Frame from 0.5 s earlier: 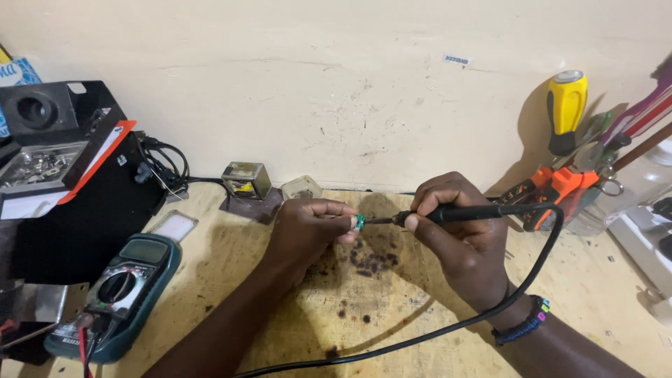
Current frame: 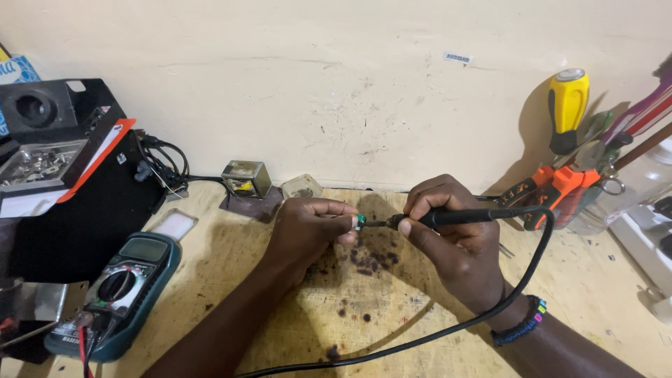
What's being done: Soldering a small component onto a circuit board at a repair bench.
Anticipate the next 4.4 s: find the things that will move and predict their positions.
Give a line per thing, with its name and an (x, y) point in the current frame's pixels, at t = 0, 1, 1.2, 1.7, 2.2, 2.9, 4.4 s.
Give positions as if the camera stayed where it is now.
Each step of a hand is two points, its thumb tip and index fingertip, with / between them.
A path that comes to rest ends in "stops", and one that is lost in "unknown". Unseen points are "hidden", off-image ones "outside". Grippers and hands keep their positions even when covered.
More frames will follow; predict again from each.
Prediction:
black soldering iron: (441, 217) (436, 222) (436, 223) (434, 198) (442, 182) (440, 191) (440, 194)
small round green circuit board: (360, 220) (359, 222) (359, 222) (370, 214) (388, 208) (394, 212) (392, 216)
left hand: (358, 220)/(359, 215) (358, 220)/(357, 216) (357, 220)/(358, 216) (366, 209)/(374, 201) (383, 202)/(380, 200) (378, 212)/(389, 200) (378, 210)/(388, 199)
right hand: (403, 219)/(415, 221) (397, 224)/(408, 224) (397, 224)/(407, 224) (407, 198)/(415, 197) (411, 213)/(417, 173) (391, 224)/(412, 186) (390, 229)/(416, 189)

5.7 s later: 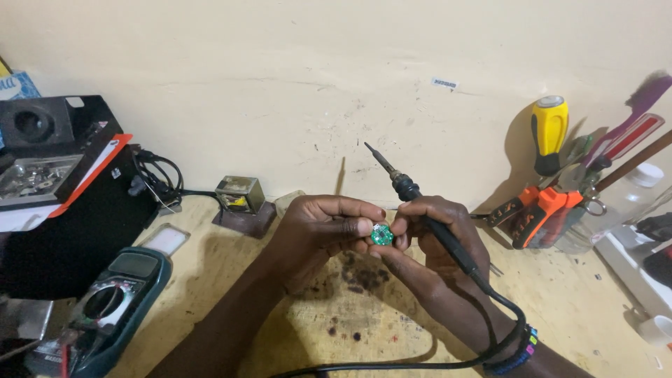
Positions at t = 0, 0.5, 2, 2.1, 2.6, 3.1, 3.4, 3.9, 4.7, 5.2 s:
black soldering iron: (426, 215) (427, 216) (421, 210) (421, 196) (84, 45) (24, 93) outside outside outside hidden
small round green circuit board: (382, 234) (381, 235) (379, 229) (378, 229) hidden hidden hidden (374, 275) (378, 267) (371, 275)
left hand: (369, 229)/(379, 216) (369, 229)/(380, 218) (372, 230)/(379, 218) (372, 226)/(378, 218) (345, 215)/(349, 207) (273, 211)/(281, 200) (302, 215)/(312, 203) (372, 262)/(376, 268) (378, 259)/(376, 265) (552, 257)/(551, 248)
right hand: (379, 250)/(404, 208) (382, 247)/(402, 206) (380, 244)/(396, 198) (403, 203)/(402, 185) (3, 18)/(24, 47) outside (156, 131)/(136, 100) (373, 206)/(357, 206) (364, 197)/(363, 218) (371, 198)/(365, 206)

